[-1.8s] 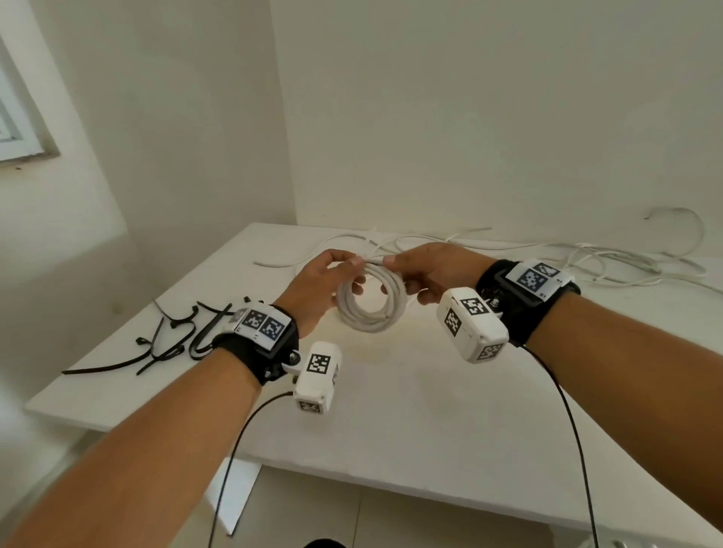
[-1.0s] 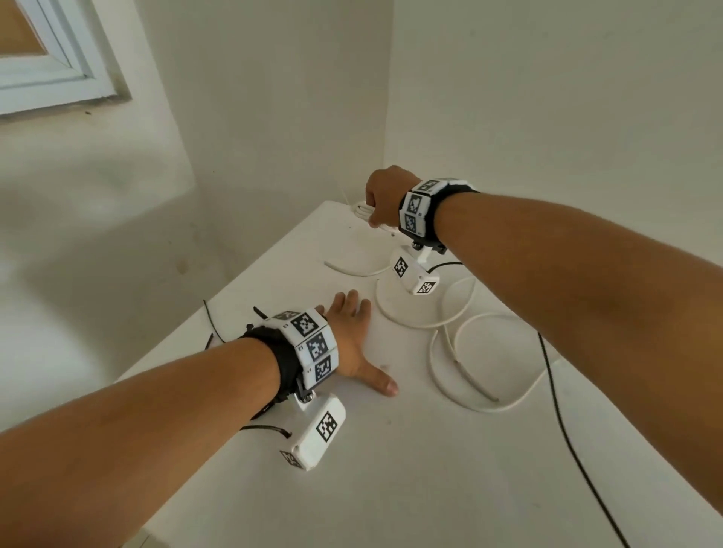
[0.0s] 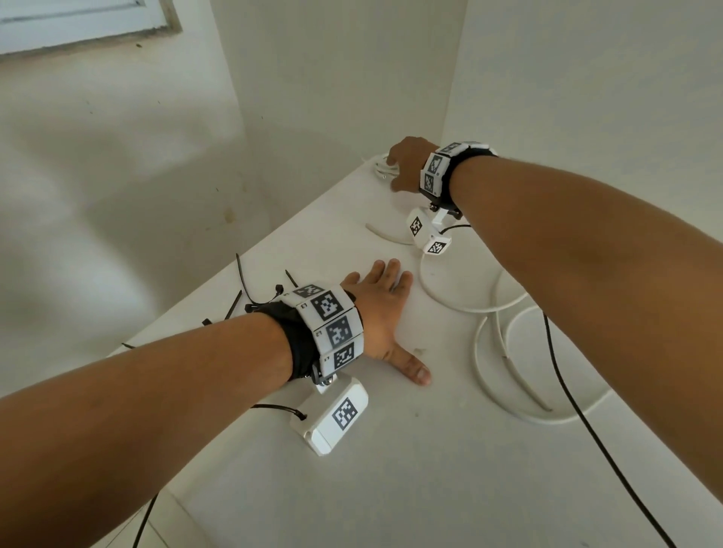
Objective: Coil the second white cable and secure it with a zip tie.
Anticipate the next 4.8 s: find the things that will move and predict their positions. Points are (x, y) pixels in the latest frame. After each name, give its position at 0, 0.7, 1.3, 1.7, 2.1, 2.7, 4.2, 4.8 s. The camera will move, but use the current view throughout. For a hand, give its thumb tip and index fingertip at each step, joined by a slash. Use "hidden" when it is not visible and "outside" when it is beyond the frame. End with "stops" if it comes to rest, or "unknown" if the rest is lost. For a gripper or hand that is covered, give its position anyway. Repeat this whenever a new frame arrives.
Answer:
white cable coil with white tie: (385, 169) (401, 174) stops
white cable: (520, 367) (519, 386) (552, 388) (699, 357) outside outside outside outside
left hand: (426, 378)/(406, 270) (424, 371)/(404, 267) (458, 332)/(436, 298) outside outside outside unknown
right hand: (396, 186)/(401, 171) (489, 420)/(511, 393) (626, 458)/(615, 457) outside outside outside outside outside

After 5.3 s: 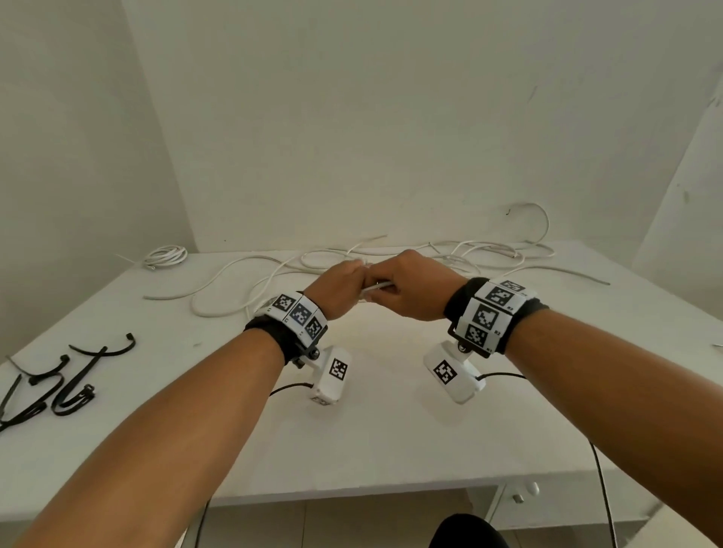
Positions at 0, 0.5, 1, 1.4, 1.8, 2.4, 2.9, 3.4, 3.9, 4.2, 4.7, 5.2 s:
white cable: (373, 287) (382, 267) (373, 238) (358, 248) (354, 237) (380, 279) (376, 257) (362, 231) (336, 229) (347, 243) (366, 271) (373, 275)
left hand: (371, 273)/(361, 286) (371, 260)/(366, 291) (360, 220)/(362, 256) (355, 219)/(360, 232) (372, 241)/(363, 257) (369, 275)/(366, 293) (374, 247)/(367, 280) (349, 206)/(360, 245) (351, 219)/(356, 251) (368, 243)/(355, 267) (367, 223)/(376, 275) (370, 203)/(377, 265)
right hand: (364, 292)/(363, 297) (389, 259)/(392, 260) (384, 242)/(385, 271) (365, 279)/(381, 303) (359, 300)/(360, 307) (374, 285)/(376, 279) (384, 248)/(385, 246) (381, 252)/(376, 272) (370, 296)/(368, 305) (358, 298)/(365, 305) (368, 260)/(367, 257) (371, 230)/(362, 231)

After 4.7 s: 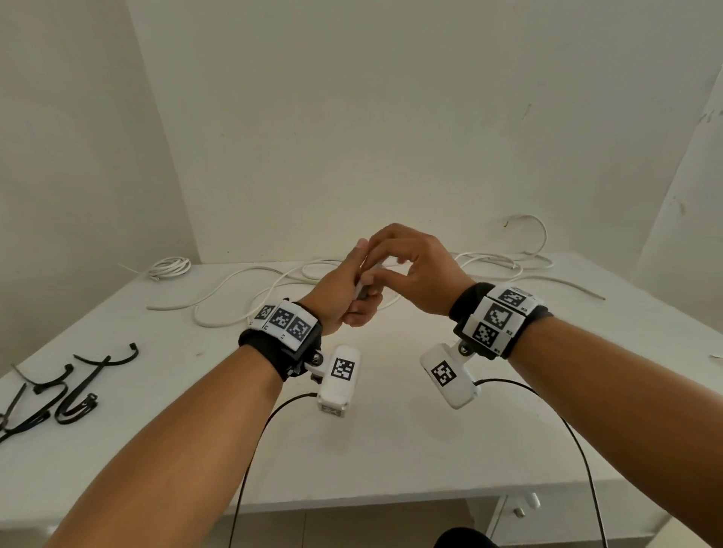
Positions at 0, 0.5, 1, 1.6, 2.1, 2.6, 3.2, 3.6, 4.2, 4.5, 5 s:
white cable: (364, 282) (370, 287) (370, 280) (354, 281) (350, 298) (348, 304) (148, 331) (8, 364) (33, 353) (124, 327) (304, 321)
black zip tie: (107, 362) (107, 362) (107, 362) (107, 362) (107, 362) (107, 362) (107, 362) (107, 362) (122, 346) (210, 296) (328, 279)
left hand: (365, 236)/(374, 286) (368, 217)/(374, 276) (355, 224)/(368, 265) (340, 237)/(352, 265) (337, 256)/(348, 281) (337, 271)/(349, 290) (135, 297)/(151, 305) outside (6, 329)/outside (106, 299)/(93, 310) (305, 283)/(298, 297)
right hand: (365, 272)/(365, 269) (368, 243)/(360, 244) (369, 239)/(363, 243) (371, 243)/(365, 256) (361, 260)/(343, 268) (344, 259)/(334, 268) (195, 318)/(207, 329) (127, 358)/(130, 350) (157, 338)/(160, 340) (218, 306)/(222, 309) (332, 266)/(334, 263)

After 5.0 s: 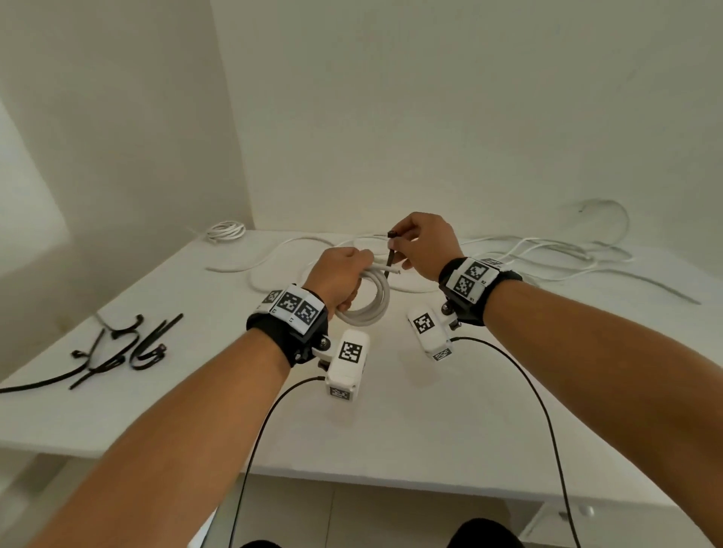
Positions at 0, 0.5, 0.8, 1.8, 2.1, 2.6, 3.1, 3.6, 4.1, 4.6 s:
white cable: (364, 296) (420, 304) (416, 306) (410, 297) (413, 302) (412, 300) (401, 291) (401, 294) (409, 296) (409, 300)
black zip tie: (390, 254) (425, 283) (419, 291) (426, 262) (433, 270) (431, 265) (426, 262) (423, 278) (434, 279) (427, 277)
left hand: (366, 257)/(360, 271) (429, 257)/(419, 276) (422, 266)/(418, 284) (413, 260)/(420, 274) (425, 262)/(431, 272) (424, 258)/(425, 269) (405, 253)/(410, 260) (412, 252)/(416, 263) (426, 261)/(429, 270) (420, 262)/(425, 273)
right hand: (394, 241)/(396, 238) (424, 262)/(425, 257) (425, 261)/(435, 262) (428, 254)/(432, 255) (434, 252)/(443, 255) (429, 249)/(441, 250) (436, 240)/(425, 239) (434, 257)/(439, 280) (429, 248)/(437, 245) (426, 255)/(430, 262)

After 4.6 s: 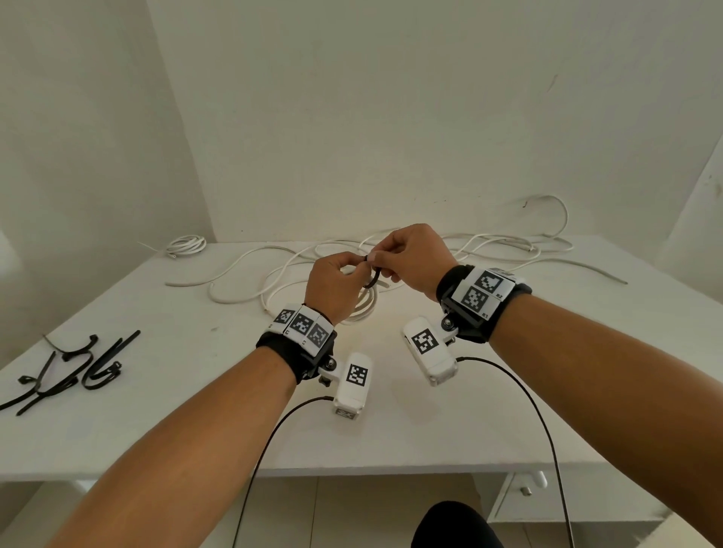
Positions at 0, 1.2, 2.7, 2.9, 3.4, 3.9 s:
white cable: (359, 298) (370, 293) (363, 305) (351, 304) (305, 300) (266, 263)
black zip tie: (373, 276) (388, 257) (373, 250) (358, 267) (310, 266) (271, 228)
left hand: (367, 262)/(372, 272) (378, 257)/(379, 265) (378, 280)/(366, 282) (362, 279)/(353, 281) (310, 278)/(302, 276) (242, 352)/(206, 308)
right hand: (371, 255)/(375, 262) (386, 225)/(388, 236) (363, 243)/(370, 258) (350, 250)/(353, 279) (308, 267)/(309, 282) (263, 247)/(271, 252)

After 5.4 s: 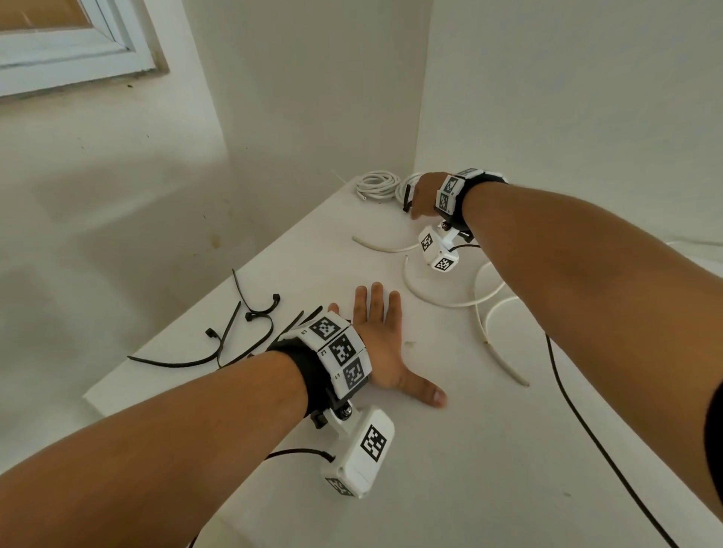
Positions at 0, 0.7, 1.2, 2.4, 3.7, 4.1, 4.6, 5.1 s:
white cable: hidden (461, 303) (482, 300) outside outside outside outside outside
left hand: (437, 403)/(392, 291) (437, 395)/(390, 289) (450, 370)/(402, 278) outside outside outside outside outside
right hand: (418, 218)/(416, 205) (431, 306)/(436, 301) (498, 295)/(495, 296) outside outside outside outside outside

